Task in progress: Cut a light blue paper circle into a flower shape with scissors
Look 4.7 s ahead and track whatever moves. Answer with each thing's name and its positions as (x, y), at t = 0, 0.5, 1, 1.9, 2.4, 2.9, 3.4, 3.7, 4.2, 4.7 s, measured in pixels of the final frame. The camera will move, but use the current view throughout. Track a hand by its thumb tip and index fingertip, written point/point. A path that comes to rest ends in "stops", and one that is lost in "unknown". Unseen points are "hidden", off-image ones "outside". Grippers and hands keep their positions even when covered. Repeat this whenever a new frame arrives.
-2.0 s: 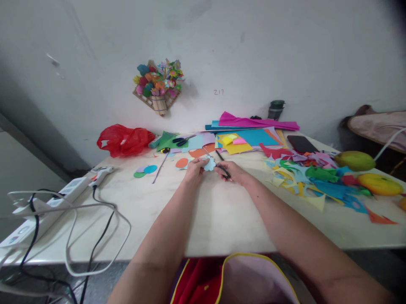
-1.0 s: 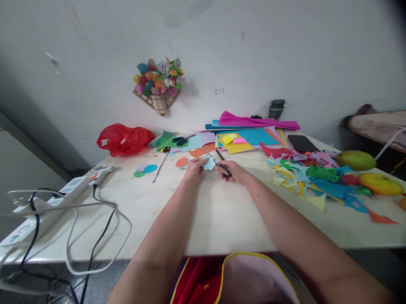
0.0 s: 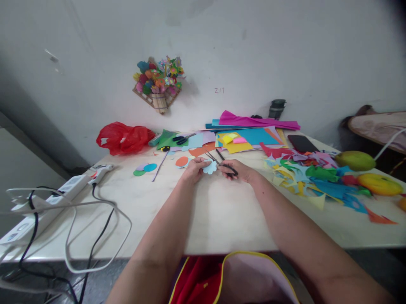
black-handled scissors: (222, 165) (222, 166) (222, 166) (222, 166) (225, 163) (227, 158) stops
left hand: (211, 162)/(208, 163) (211, 162)/(208, 163) (211, 162)/(209, 163) (210, 161)/(207, 163) (210, 161)/(207, 162) (216, 168)/(213, 168) (219, 172)/(217, 168) (214, 164)/(211, 164) (213, 164)/(209, 164) (210, 158)/(211, 161)
right hand: (218, 168)/(222, 172) (218, 169)/(221, 173) (218, 170)/(222, 172) (220, 170)/(220, 171) (220, 166)/(222, 169) (220, 167)/(221, 158) (220, 164)/(221, 156) (221, 162)/(223, 155) (223, 160)/(225, 154) (220, 164)/(222, 156)

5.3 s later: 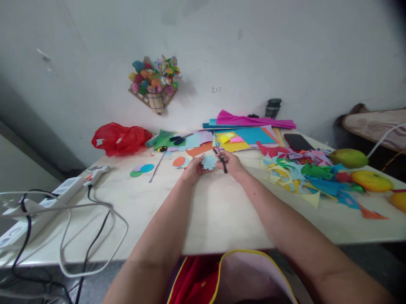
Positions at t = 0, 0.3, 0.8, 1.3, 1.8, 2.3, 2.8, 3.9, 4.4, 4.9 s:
light blue paper flower: (209, 161) (209, 162) (209, 161) (204, 157) stops
left hand: (204, 155)/(208, 159) (197, 149)/(209, 160) (212, 165)/(211, 163) (207, 160)/(207, 158) (205, 159)/(206, 156) stops
right hand: (215, 165)/(217, 157) (215, 165)/(216, 157) (215, 164)/(217, 156) (217, 161)/(218, 162) (217, 167)/(220, 170) (214, 167)/(217, 170) (212, 167)/(214, 168) stops

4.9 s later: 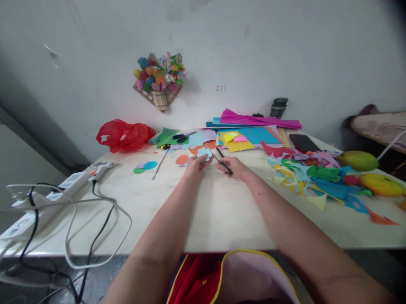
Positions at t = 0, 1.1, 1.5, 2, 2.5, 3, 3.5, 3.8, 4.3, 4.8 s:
right hand: (214, 169)/(216, 166) (216, 166)/(217, 167) (216, 168)/(217, 167) (215, 168)/(217, 168) (216, 168)/(218, 168) (216, 167)/(218, 167) (221, 164)/(219, 166) stops

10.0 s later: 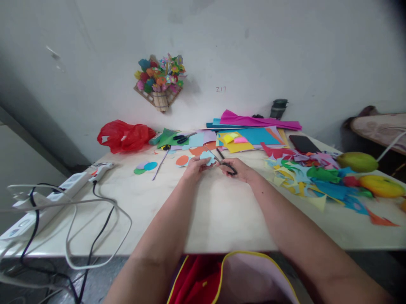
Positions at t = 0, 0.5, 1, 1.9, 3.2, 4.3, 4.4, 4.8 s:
light blue paper flower: (208, 158) (209, 159) (210, 160) (211, 160) (213, 162) stops
black-handled scissors: (223, 164) (223, 164) (223, 164) (223, 163) (225, 159) (228, 158) (228, 157) (229, 155)
left hand: (210, 159)/(211, 157) (210, 158)/(209, 158) (211, 159)/(210, 160) (209, 156)/(207, 158) (211, 158)/(207, 161) (209, 154)/(212, 159) (206, 151)/(212, 158) (215, 163)/(214, 164)
right hand: (219, 167)/(218, 168) (219, 167)/(219, 169) (219, 167)/(218, 168) (217, 167)/(217, 168) (219, 165)/(220, 164) (220, 164)/(222, 158) (220, 164)/(223, 157) (222, 161)/(225, 155)

